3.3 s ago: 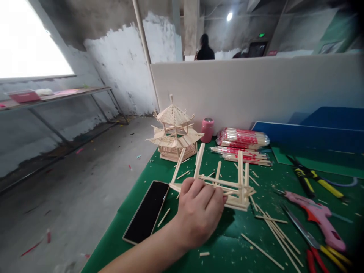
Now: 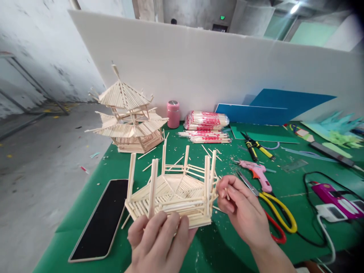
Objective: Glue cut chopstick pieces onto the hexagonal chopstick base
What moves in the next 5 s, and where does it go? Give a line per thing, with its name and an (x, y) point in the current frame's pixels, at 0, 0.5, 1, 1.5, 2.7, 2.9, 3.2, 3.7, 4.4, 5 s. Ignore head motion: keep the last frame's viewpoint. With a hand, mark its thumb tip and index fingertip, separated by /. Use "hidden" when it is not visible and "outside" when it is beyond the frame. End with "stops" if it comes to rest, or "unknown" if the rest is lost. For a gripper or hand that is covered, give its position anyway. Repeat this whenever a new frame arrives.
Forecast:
hexagonal chopstick base: (172, 197) (173, 198) (171, 203) (173, 198) (174, 200) (173, 199) (175, 200) (175, 202) (172, 208) (166, 202)
short cut chopstick piece: (227, 195) hidden hidden hidden hidden hidden hidden hidden (227, 241) (227, 241)
left hand: (175, 222)/(175, 222) (176, 227)/(175, 227) (165, 245)/(165, 250) (151, 223)/(155, 215) (151, 227)/(156, 218) (149, 227)/(154, 216) (148, 228)/(154, 214) (149, 233)/(155, 219) (145, 253)/(156, 244) (140, 252)/(148, 239)
right hand: (215, 186)/(211, 191) (197, 208)/(198, 191) (196, 213)/(196, 203) (198, 214)/(201, 203) (199, 211)/(200, 202) (200, 212)/(200, 201) (201, 215)/(201, 202) (210, 229)/(203, 220) (186, 200)/(183, 196) (149, 249)/(145, 249)

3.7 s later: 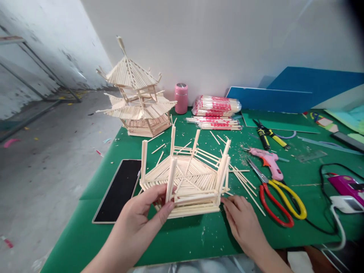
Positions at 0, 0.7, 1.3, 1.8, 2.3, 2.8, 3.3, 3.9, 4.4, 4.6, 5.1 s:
hexagonal chopstick base: (184, 180) (181, 186) (175, 181) (174, 181) (174, 181) (174, 181) (175, 181) (175, 182) (177, 181) (184, 180) (186, 178)
left hand: (159, 206)/(164, 194) (155, 222)/(165, 215) (150, 221)/(157, 211) (147, 219)/(152, 210) (147, 219)/(152, 211) (147, 219)/(154, 212) (149, 219)/(155, 216) (153, 219)/(157, 216) (156, 218)/(160, 213) (158, 210)/(161, 205) (160, 204)/(163, 199)
right hand: (216, 209)/(209, 200) (195, 179)/(192, 175) (159, 219)/(155, 219) (157, 217)/(164, 211) (156, 220)/(163, 214) (157, 221)/(163, 215) (159, 224)/(163, 219) (161, 222)/(163, 220) (167, 206)/(166, 207) (201, 163)/(195, 162) (206, 203)/(205, 185)

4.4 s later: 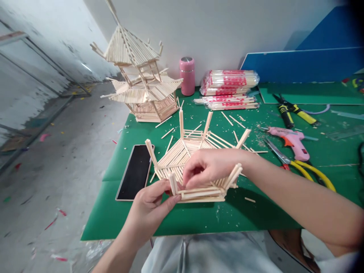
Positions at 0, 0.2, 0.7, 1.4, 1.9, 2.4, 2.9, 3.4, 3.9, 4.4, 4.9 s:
hexagonal chopstick base: (189, 162) (196, 161) (199, 158) (200, 153) (199, 150) (200, 153) (198, 154) (197, 154) (202, 155) (200, 150) (197, 150)
left hand: (169, 197)/(173, 192) (170, 190)/(173, 185) (172, 184)/(175, 179) (170, 171)/(172, 165) (176, 178)/(168, 156) (180, 183)/(169, 161) (177, 184)/(166, 161) (171, 187)/(151, 166) (169, 174)/(159, 153) (175, 175)/(177, 169) (174, 179)/(174, 169)
right hand: (180, 185)/(179, 186) (216, 140)/(208, 140) (221, 183)/(220, 165) (218, 166)/(216, 159) (218, 163)/(215, 156) (243, 174)/(246, 161) (209, 178)/(200, 173) (206, 177)/(200, 173) (206, 181)/(201, 179) (211, 187)/(204, 176) (240, 191)/(237, 184)

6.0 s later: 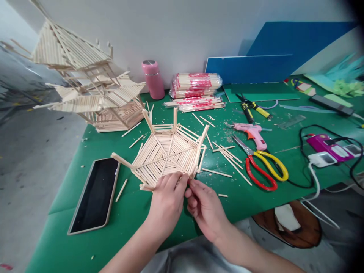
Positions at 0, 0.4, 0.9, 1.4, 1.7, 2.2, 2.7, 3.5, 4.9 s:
left hand: (172, 187)/(178, 177) (173, 187)/(178, 178) (173, 187)/(177, 178) (172, 187)/(177, 177) (173, 187)/(178, 178) (173, 187)/(178, 178) (172, 188)/(178, 179) (144, 207)/(144, 204) (143, 195)/(147, 196)
right hand: (179, 182)/(177, 186) (180, 180)/(178, 184) (179, 179)/(178, 183) (179, 180)/(178, 184) (181, 181)/(178, 184) (181, 179)/(179, 182) (180, 180)/(179, 184) (167, 202)/(168, 203) (241, 142)/(250, 139)

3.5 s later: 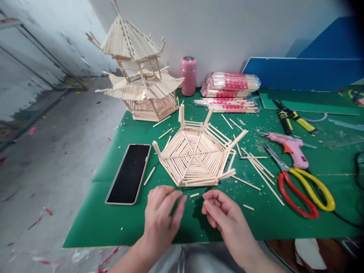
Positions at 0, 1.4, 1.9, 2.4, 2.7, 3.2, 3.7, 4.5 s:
pink hot glue gun: (292, 145) (291, 143) (276, 158) (254, 181) (234, 202) (227, 198) (228, 196) (230, 196)
left hand: (170, 199)/(172, 196) (169, 186)/(173, 189) (172, 185)/(174, 189) (173, 186)/(175, 189) stops
right hand: (195, 200)/(194, 200) (277, 155)/(289, 154) unknown

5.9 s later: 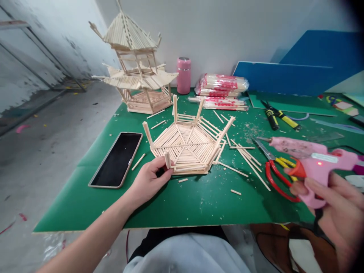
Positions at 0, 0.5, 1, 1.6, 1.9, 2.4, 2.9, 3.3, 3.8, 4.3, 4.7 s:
hexagonal chopstick base: (186, 146) (184, 144) (183, 145) (181, 143) (182, 142) (184, 141) (184, 140) stops
pink hot glue gun: (316, 162) (290, 139) (288, 144) stops
left hand: (160, 170)/(163, 170) (160, 170)/(163, 171) (159, 170)/(162, 171) (158, 169)/(162, 171) (153, 174)/(157, 165) (181, 182)/(190, 172) (187, 169)/(190, 171) (186, 168)/(190, 174) (186, 168)/(192, 174) (185, 167)/(192, 172) (188, 165)/(192, 173)
right hand: (291, 170)/(286, 166) (273, 146)/(275, 153) (224, 164)/(225, 153) (197, 168)/(193, 162) (198, 168)/(193, 162) (205, 174)/(204, 170) (193, 166)/(190, 173) (191, 164)/(191, 175) (191, 164)/(189, 172) (189, 165)/(186, 173) (193, 163)/(189, 171)

